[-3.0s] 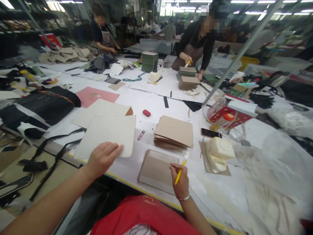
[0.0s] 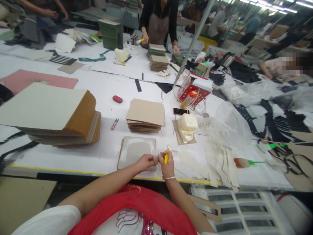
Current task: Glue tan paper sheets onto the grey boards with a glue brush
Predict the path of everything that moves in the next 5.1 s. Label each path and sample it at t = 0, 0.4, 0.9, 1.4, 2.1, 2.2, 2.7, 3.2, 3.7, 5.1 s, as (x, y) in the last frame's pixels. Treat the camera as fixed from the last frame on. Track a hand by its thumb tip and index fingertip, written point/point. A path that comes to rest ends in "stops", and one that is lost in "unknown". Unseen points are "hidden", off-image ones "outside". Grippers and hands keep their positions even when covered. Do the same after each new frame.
yellow glue brush: (167, 156) (168, 155) (182, 155) (162, 144) (194, 151) (195, 154) (188, 145) (168, 149) (158, 154) (156, 151)
tan paper sheet: (146, 112) (146, 112) (146, 112) (146, 112) (146, 112) (148, 112) (148, 105) (144, 141) (139, 151) (139, 151)
translucent white strip: (156, 158) (159, 158) (168, 159) (142, 144) (140, 139) (140, 139) (140, 139) hidden hidden hidden
left hand: (159, 163)/(157, 163) (158, 164)/(155, 162) (162, 169)/(165, 152) (131, 146)/(131, 148) (143, 122)/(147, 113) (143, 122)/(147, 115) (139, 116)/(140, 116) (130, 143)/(131, 141) (123, 153)/(121, 158) (122, 154)/(120, 157)
right hand: (160, 155)/(164, 154) (163, 154)/(166, 152) (172, 157)/(176, 152) (156, 143)/(160, 142) (189, 149)/(191, 149) (188, 150)/(192, 151) (179, 143)/(184, 139) (162, 147)/(165, 147) (155, 153)/(156, 152) (153, 151)/(155, 150)

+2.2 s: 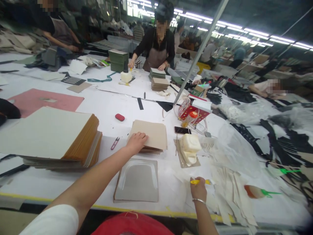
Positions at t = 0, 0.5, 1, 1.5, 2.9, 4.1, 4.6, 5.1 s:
yellow glue brush: (200, 182) (192, 174) (170, 178) (159, 181) (157, 177) (173, 172) (194, 182) (192, 184)
tan paper sheet: (149, 134) (150, 128) (145, 166) (138, 177) stops
left hand: (145, 146)/(149, 138) (141, 142)/(141, 142) (130, 172)/(131, 168) (121, 180)/(119, 186) (120, 180)/(117, 184) (126, 185)/(131, 179) (128, 185)/(132, 180) (134, 183)/(135, 175)
right hand: (193, 177)/(197, 177) (183, 171)/(188, 166) (164, 176)/(167, 175) (157, 180)/(157, 179) (154, 176)/(156, 175) (170, 169)/(169, 167) (193, 182)/(193, 178) (188, 182)/(191, 178)

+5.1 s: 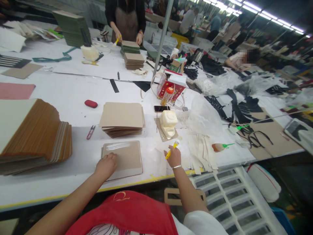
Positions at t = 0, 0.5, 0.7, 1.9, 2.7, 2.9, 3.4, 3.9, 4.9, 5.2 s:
yellow glue brush: (170, 152) (147, 158) (137, 159) (135, 142) (144, 141) (146, 146) (129, 157) (137, 160) (111, 157) (115, 142)
grey board: (12, 122) (12, 122) (12, 122) (12, 122) (12, 122) (12, 122) outside (116, 159) (120, 159) (120, 159)
translucent white strip: (161, 151) (139, 156) (127, 159) (118, 145) (120, 144) (120, 144) (120, 144) hidden hidden hidden
left hand: (115, 163)/(116, 156) (131, 159)/(130, 151) (124, 154)/(124, 154) (105, 147)/(105, 151) (93, 150)/(91, 155) (63, 162)/(60, 164) (4, 175)/(18, 159) (120, 177)/(126, 170) (118, 176)/(122, 170) (116, 177)/(121, 171)
right hand: (166, 151)/(169, 148) (142, 159)/(143, 155) (133, 162)/(133, 158) (131, 141)/(135, 139) (138, 142)/(143, 139) (140, 145)/(145, 142) (122, 156)/(125, 153) (133, 160)/(135, 158) (105, 160)/(105, 162) (109, 143)/(110, 145)

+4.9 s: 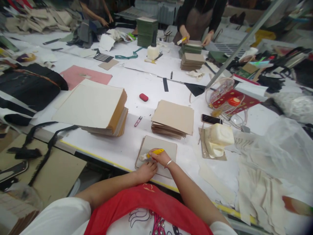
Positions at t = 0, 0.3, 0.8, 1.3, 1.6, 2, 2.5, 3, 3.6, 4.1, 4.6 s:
yellow glue brush: (155, 153) (160, 140) (178, 159) (203, 179) (205, 169) (208, 174) (190, 174) (182, 158) (177, 147) stops
translucent white strip: hidden hidden hidden hidden (197, 171) (195, 167) (174, 166) (165, 151) (161, 142) stops
left hand: (154, 172)/(157, 168) (152, 172)/(157, 169) (152, 172)/(158, 169) (152, 172)/(158, 171) (154, 172)/(159, 171) (169, 178)/(168, 168) (171, 158)/(167, 158) (155, 148)/(154, 149) (150, 139)/(147, 142) stops
right hand: (150, 153)/(149, 155) (155, 139)/(154, 140) (176, 157)/(174, 154) (200, 175)/(199, 169) (205, 170)/(203, 167) (200, 172)/(203, 168) (181, 175)/(186, 171) (179, 155)/(180, 153) (173, 146)/(176, 144) stops

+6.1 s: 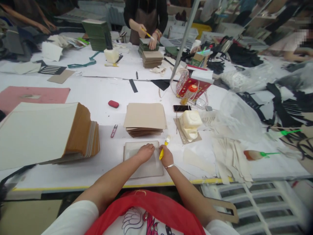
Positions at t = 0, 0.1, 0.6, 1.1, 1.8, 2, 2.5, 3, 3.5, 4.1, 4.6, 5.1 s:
yellow glue brush: (163, 151) (163, 150) (163, 150) (164, 150) (171, 142) (158, 122) (160, 107) (193, 140) (172, 158) (159, 154) stops
tan paper sheet: (145, 116) (145, 116) (145, 116) (145, 116) (145, 116) (145, 116) (144, 116) (147, 106) (149, 153) (142, 157) stops
translucent white strip: hidden hidden (155, 148) (98, 167) hidden hidden hidden hidden hidden hidden hidden hidden
left hand: (152, 151)/(154, 151) (155, 150)/(156, 150) (149, 143)/(149, 144) (84, 168)/(84, 169) (70, 178)/(72, 176) (101, 171)/(103, 166) (144, 127)/(146, 126) (137, 120)/(140, 120) (124, 161)/(126, 159) (123, 161)/(124, 163) stops
right hand: (162, 151)/(160, 149) (163, 151)/(160, 148) (163, 150)/(161, 148) (162, 150)/(162, 147) (166, 137)/(166, 130) (156, 118)/(151, 119) (155, 103)/(153, 104) (188, 134)/(187, 130) (167, 156)/(168, 153) (155, 154)/(157, 152) stops

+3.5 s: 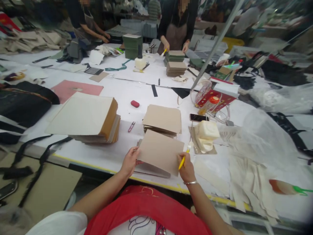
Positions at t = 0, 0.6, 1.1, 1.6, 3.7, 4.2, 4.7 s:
yellow glue brush: (183, 160) (169, 155) (170, 155) (171, 156) (154, 160) (160, 159) (167, 158)
tan paper sheet: (160, 151) (153, 155) (153, 155) (153, 154) stops
translucent white strip: hidden hidden hidden hidden (100, 159) (123, 155) (152, 160)
left hand: (140, 151)/(141, 150) (136, 153)/(136, 156) (137, 153)/(136, 156) (137, 153)/(136, 156) (97, 156)/(96, 155) (122, 155)/(122, 155) (154, 163)/(155, 159)
right hand: (178, 156)/(180, 155) (165, 154)/(168, 153) (167, 154)/(168, 153) (168, 154)/(169, 153) (149, 162)/(150, 156) unknown

